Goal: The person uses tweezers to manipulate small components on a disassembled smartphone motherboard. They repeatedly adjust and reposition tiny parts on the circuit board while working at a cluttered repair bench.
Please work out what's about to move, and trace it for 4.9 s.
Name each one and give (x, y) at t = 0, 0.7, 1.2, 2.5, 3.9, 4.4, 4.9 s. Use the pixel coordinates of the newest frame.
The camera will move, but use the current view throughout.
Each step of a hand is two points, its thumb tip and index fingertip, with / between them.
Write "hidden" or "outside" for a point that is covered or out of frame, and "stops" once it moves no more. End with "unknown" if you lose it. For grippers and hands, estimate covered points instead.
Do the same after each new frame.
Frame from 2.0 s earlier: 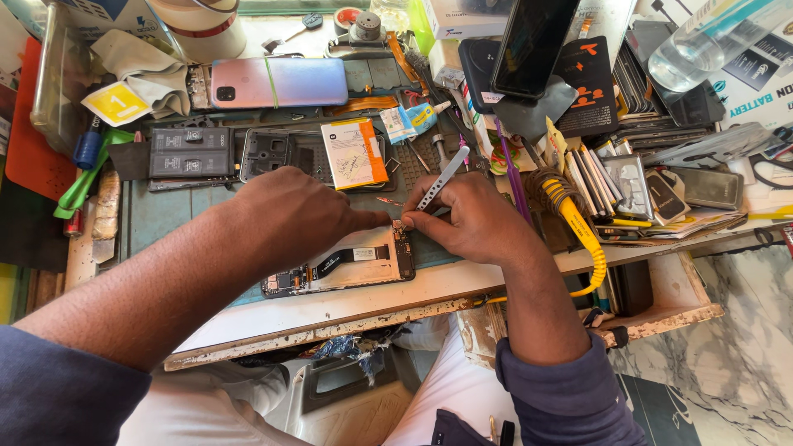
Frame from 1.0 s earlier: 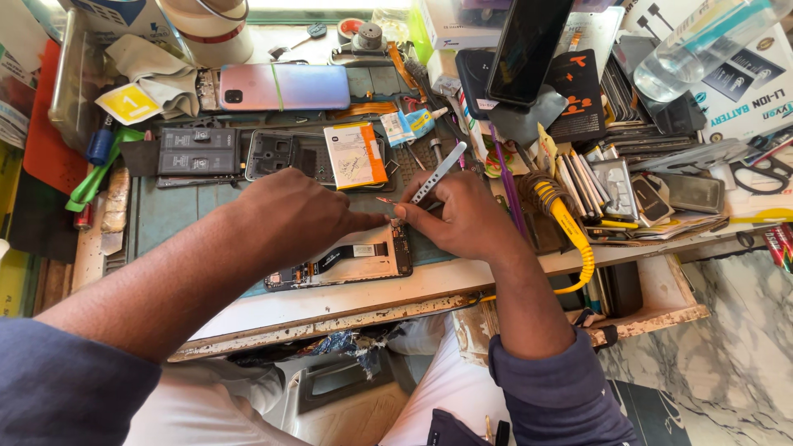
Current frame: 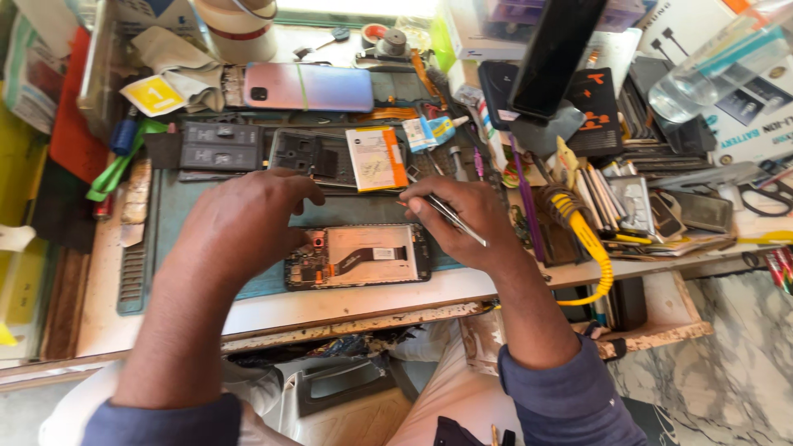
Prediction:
metal tweezers: (454, 218) (435, 187) (455, 204) (436, 189) (389, 229) stops
left hand: (293, 237)/(310, 204) (301, 246)/(311, 226) (291, 246)/(309, 225) (292, 247)/(309, 226) (293, 250)/(296, 239) (300, 253)/(296, 247) (303, 263)/(301, 242)
right hand: (411, 201)/(408, 197) (397, 175)/(385, 171) (411, 195)/(421, 215) (399, 180)/(396, 178) (354, 240)/(353, 231) stops

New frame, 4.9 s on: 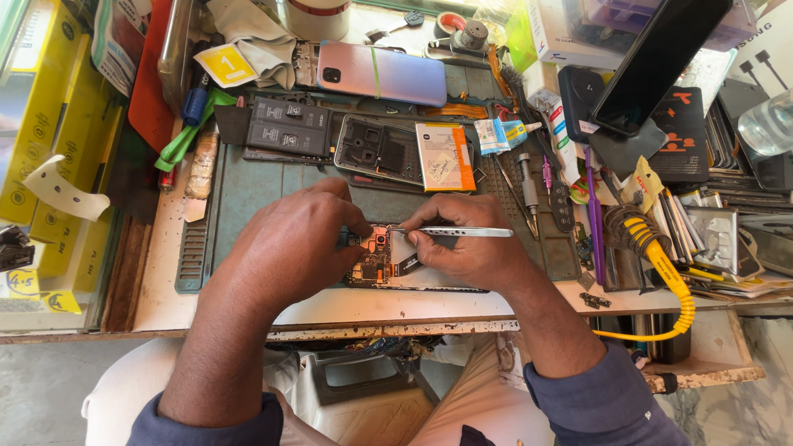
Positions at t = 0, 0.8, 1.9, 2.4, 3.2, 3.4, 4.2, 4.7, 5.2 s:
metal tweezers: (455, 232) (449, 234) (447, 239) (453, 235) (463, 236) (453, 240) (448, 243) stops
left hand: (362, 256)/(361, 233) (362, 254)/(363, 235) (364, 253)/(363, 233) (343, 238)/(360, 237) (355, 230)/(340, 219) (358, 239)/(337, 223) (354, 238)/(336, 219) (348, 239)/(335, 219) (351, 239)/(334, 226)
right hand: (415, 238)/(411, 227) (412, 239)/(409, 227) (408, 240)/(413, 230) (413, 241)/(411, 227) (419, 242)/(417, 228) (410, 250)/(410, 241) (406, 255)/(408, 244) stops

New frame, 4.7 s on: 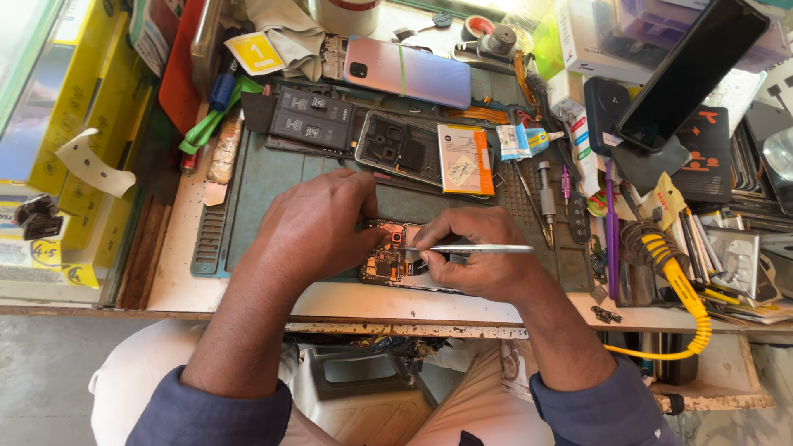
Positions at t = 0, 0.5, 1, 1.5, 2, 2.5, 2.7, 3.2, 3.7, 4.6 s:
left hand: (373, 235)/(361, 215) (376, 235)/(360, 221) (360, 225)/(332, 216) (371, 230)/(331, 221) (372, 233)/(333, 221) stops

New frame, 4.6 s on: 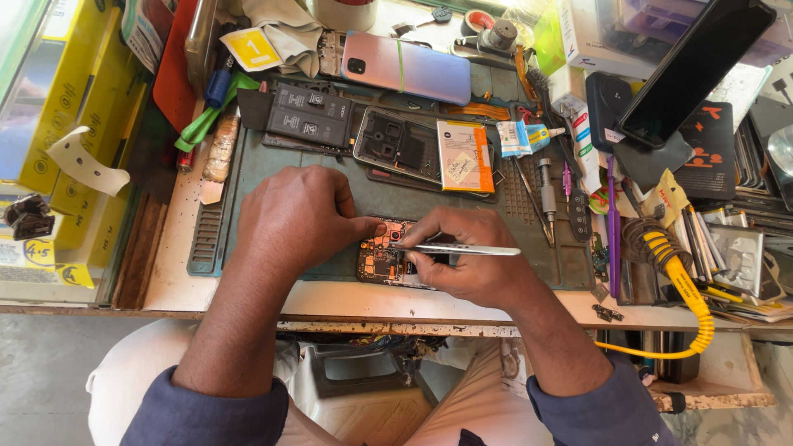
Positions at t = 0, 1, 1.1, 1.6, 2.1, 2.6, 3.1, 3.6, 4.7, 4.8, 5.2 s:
metal tweezers: (456, 249) (459, 250) (456, 252) (447, 264) (443, 270) (444, 269) (444, 272) (443, 273) (448, 272) stops
right hand: (413, 260)/(413, 245) (422, 261)/(417, 247) (418, 265)/(414, 251) (405, 278)/(402, 263) (401, 283)/(400, 269) (402, 281)/(402, 267) (401, 284)/(403, 270) (401, 285)/(402, 272) (407, 285)/(407, 272) stops

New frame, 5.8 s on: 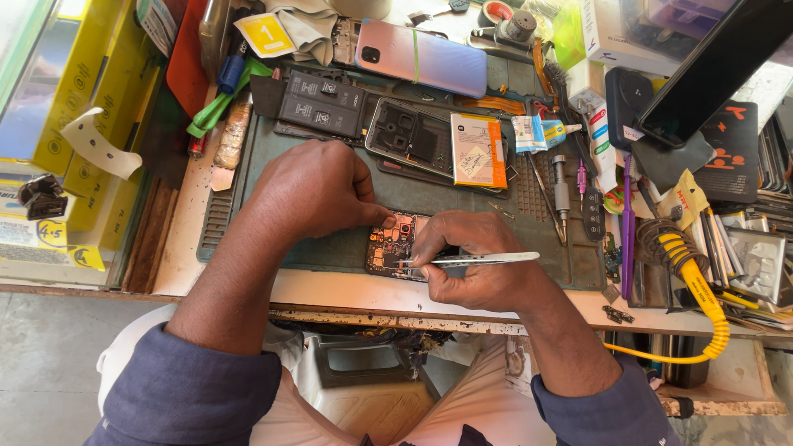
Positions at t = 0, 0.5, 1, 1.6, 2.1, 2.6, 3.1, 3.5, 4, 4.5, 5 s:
metal tweezers: (470, 259) (461, 261) (458, 258) (457, 256) (455, 255) (454, 254) (453, 255) (453, 257) (453, 257) (467, 244) (470, 223)
right hand: (429, 272)/(429, 262) (417, 273)/(419, 260) (414, 273)/(418, 259) (410, 263)/(414, 252) (412, 263)/(416, 250) (412, 262)/(415, 250) (410, 262)/(413, 251) (409, 268)/(413, 255) (410, 268)/(416, 255) (418, 251)/(418, 239) (421, 234)/(426, 218)

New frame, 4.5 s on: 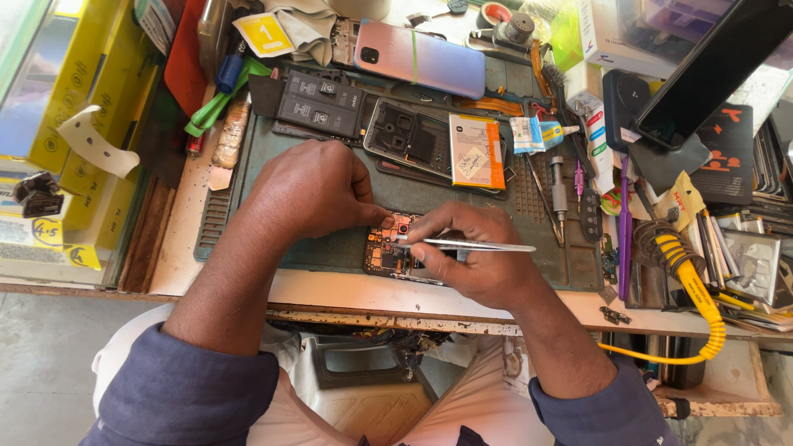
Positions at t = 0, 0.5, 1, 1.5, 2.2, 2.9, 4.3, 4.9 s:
metal tweezers: (466, 244) (469, 223) (452, 227) stops
right hand: (417, 252)/(417, 239) (421, 235)/(425, 218) (408, 245)/(415, 234) stops

